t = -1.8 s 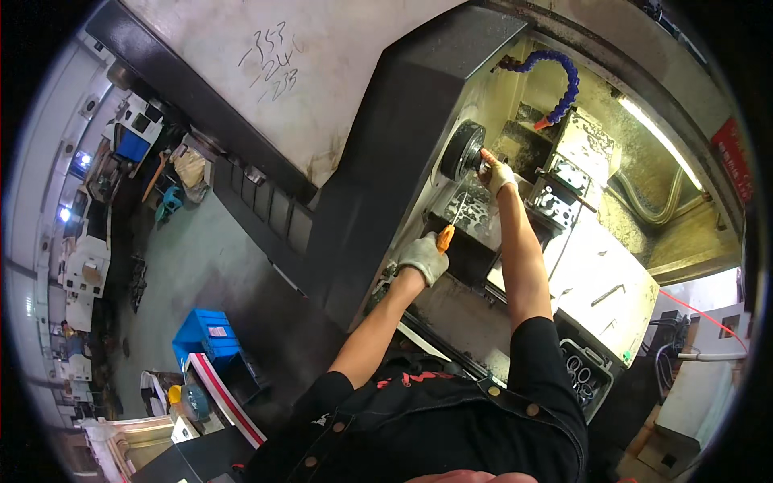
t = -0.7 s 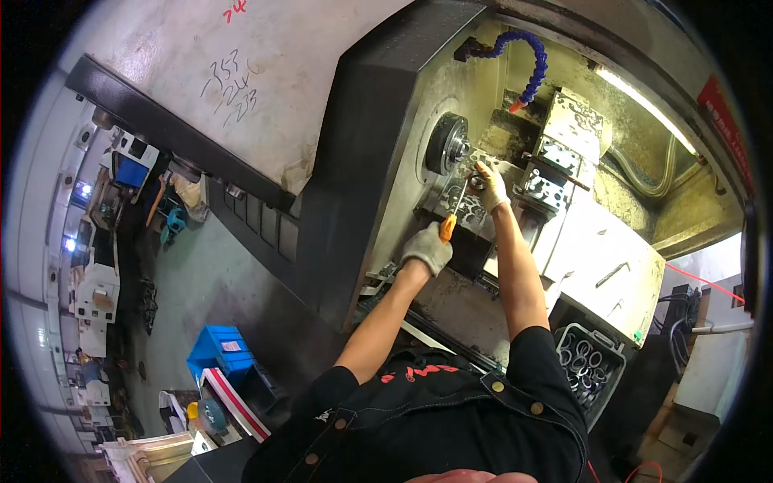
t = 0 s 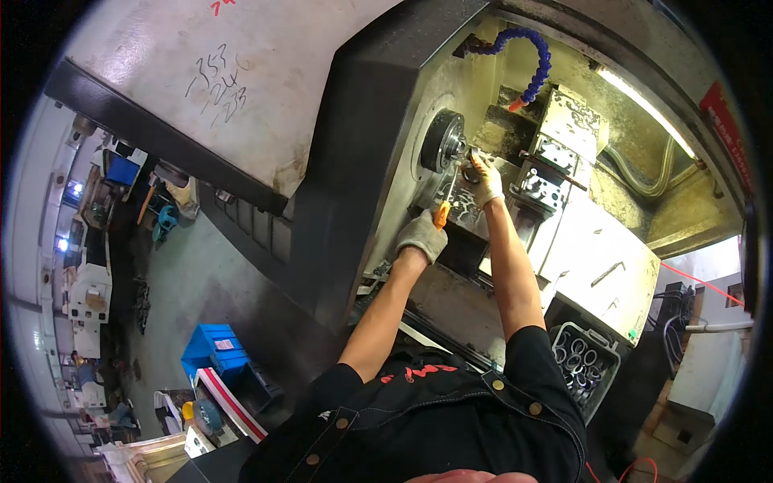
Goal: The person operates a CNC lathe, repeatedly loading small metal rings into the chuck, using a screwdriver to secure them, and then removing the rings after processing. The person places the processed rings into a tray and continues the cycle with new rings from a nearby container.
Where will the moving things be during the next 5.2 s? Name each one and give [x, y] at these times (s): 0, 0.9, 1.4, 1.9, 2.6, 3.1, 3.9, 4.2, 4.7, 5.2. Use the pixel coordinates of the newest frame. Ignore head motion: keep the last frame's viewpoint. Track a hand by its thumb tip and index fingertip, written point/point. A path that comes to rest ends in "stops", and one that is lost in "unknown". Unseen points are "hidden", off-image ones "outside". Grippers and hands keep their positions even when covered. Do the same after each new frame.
orange air blow gun with red hose: [442, 214] [422, 291] [407, 322] [311, 354] [248, 238] [245, 242] [240, 228] [282, 315] [313, 388] [303, 418]
small metal ring: [471, 175] [470, 173] [465, 168] hidden hidden hidden hidden [363, 319] [437, 372] [298, 390]
dark sliding lathe door with grid window: [332, 181] [332, 181] [332, 181] [332, 181] [332, 181] [332, 181] [334, 232] [324, 246] [357, 254] [322, 322]
left hand: [437, 229]/[430, 221] [424, 299]/[417, 287] [409, 330]/[405, 319] [335, 358]/[338, 342] [260, 237]/[245, 212] [257, 239]/[229, 201] [266, 240]/[259, 213] [303, 320]/[289, 299] [320, 392]/[313, 378] [306, 424]/[303, 415]
right hand: [474, 154]/[473, 153] [468, 148]/[475, 140] [459, 151]/[469, 139] [460, 155]/[468, 140] [462, 150]/[470, 143] [459, 153]/[467, 143] [351, 330]/[345, 300] [358, 333]/[357, 303] [443, 360]/[440, 353] [295, 386]/[292, 374]

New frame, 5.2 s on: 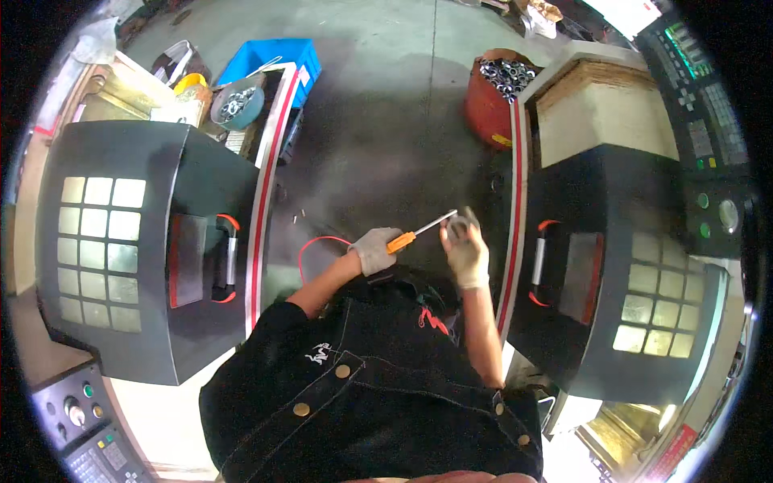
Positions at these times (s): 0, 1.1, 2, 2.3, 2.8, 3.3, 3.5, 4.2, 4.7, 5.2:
orange air blow gun with red hose: [401, 242] [322, 174] [286, 261] [283, 283] [278, 296] [233, 286] [198, 291] [163, 281] [159, 285] [162, 269]
small metal ring: [458, 227] [318, 108] hidden hidden hidden [176, 263] [155, 263] [122, 261] [124, 248] [143, 258]
small metal ring: hidden hidden hidden hidden hidden [114, 272] [114, 272] [117, 274] [116, 262] [133, 253]
dark sliding lathe door with grid window: [143, 248] [143, 248] [127, 244] [128, 272] [147, 348] [179, 388] stops
left hand: [397, 251]/[403, 239] [323, 186]/[320, 181] [291, 261]/[278, 253] [287, 279]/[279, 275] [279, 291]/[267, 289] [239, 280]/[221, 282] [203, 283]/[193, 285] [166, 277]/[161, 288] [162, 278]/[158, 287] [167, 268]/[164, 272]
right hand: [475, 228]/[468, 210] [311, 93]/[314, 106] [204, 122]/[197, 130] [192, 167]/[187, 169] [177, 253]/[176, 261] [168, 259]/[174, 268] [153, 257]/[156, 265] [125, 281]/[123, 268] [125, 264]/[123, 254] [132, 254]/[139, 263]

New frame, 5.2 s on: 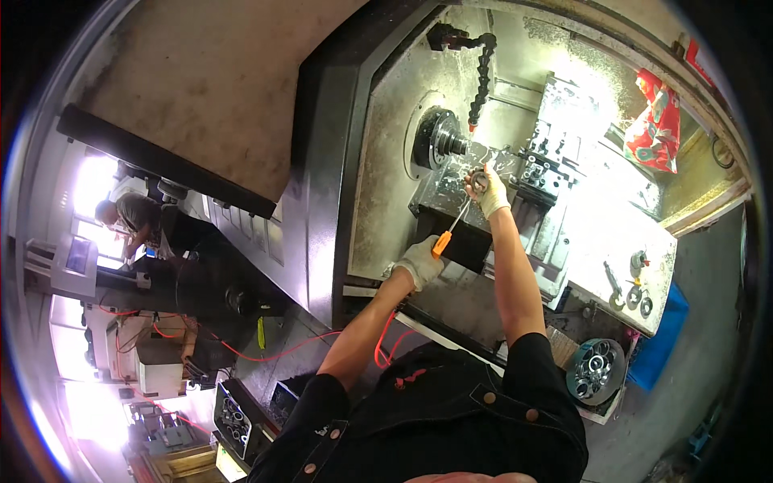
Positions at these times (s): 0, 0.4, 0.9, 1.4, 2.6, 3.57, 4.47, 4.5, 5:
orange air blow gun with red hose: [442, 243] [434, 219] [435, 229] [435, 235] [246, 260] [252, 253] [285, 232] [287, 229] [342, 362]
small metal ring: [478, 178] [474, 167] [468, 157] [469, 151] [450, 148] [458, 148] [453, 156] stops
small metal ring: [481, 185] [473, 181] [467, 173] [470, 168] hidden hidden hidden hidden [367, 357]
dark sliding lathe door with grid window: [308, 211] [308, 211] [308, 211] [308, 211] [308, 211] [308, 211] [346, 229] [349, 226] [344, 187]
left hand: [438, 258]/[439, 240] [434, 234]/[435, 217] [432, 243]/[433, 227] [435, 248]/[434, 229] [250, 260]/[235, 225] [254, 243]/[259, 232] [275, 239]/[278, 213] [276, 239]/[281, 211] [346, 362]/[353, 346]
right hand: [488, 161]/[475, 168] [476, 159]/[478, 160] [474, 152]/[474, 151] [474, 150]/[475, 149] [466, 148]/[471, 141] [467, 148]/[474, 147] [378, 316]/[380, 294] [373, 320]/[374, 299] [372, 328]/[381, 310]

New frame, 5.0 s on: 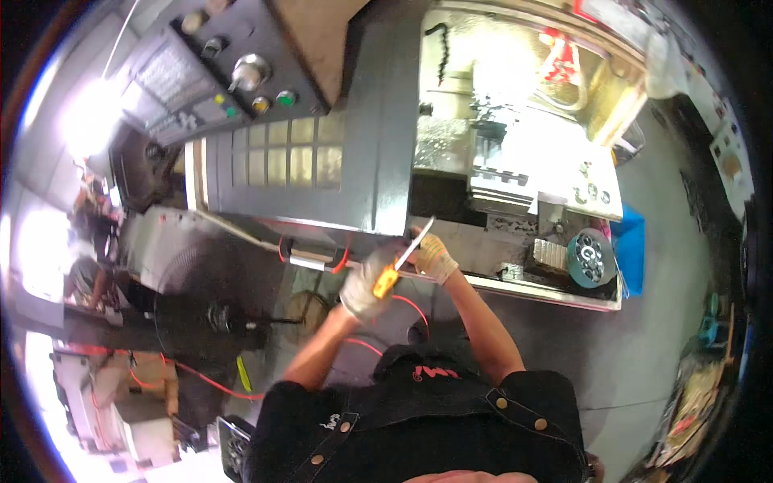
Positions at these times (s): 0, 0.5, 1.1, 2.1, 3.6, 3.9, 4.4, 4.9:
orange air blow gun with red hose: [385, 281] [503, 353] [553, 371] [526, 336] [395, 472] [405, 473] [450, 426] [465, 387]
small metal ring: [414, 254] [555, 320] [608, 367] hidden hidden hidden hidden hidden
dark sliding lathe door with grid window: [326, 163] [366, 128] stops
left hand: [388, 283]/[395, 254] [499, 357]/[510, 346] [548, 373]/[558, 367] [522, 345]/[533, 333] [396, 466]/[397, 476] [405, 468]/[405, 475] [446, 419]/[453, 425] [456, 382]/[465, 386]
right hand: [398, 252]/[400, 237] [563, 314]/[556, 305] [620, 372]/[616, 361] [603, 287]/[602, 292] outside/[376, 482] [284, 477]/[287, 477] [272, 469]/[266, 466] [261, 473]/[257, 475]

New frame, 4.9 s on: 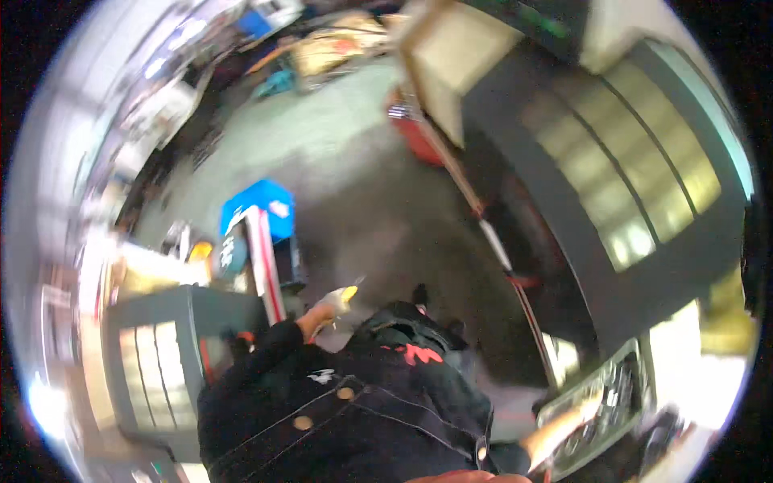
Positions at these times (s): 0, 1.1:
orange air blow gun with red hose: [348, 295] [356, 279]
left hand: [347, 305]/[349, 294] [356, 284]/[356, 279]
right hand: [594, 389]/[601, 390] [600, 309]/[601, 301]

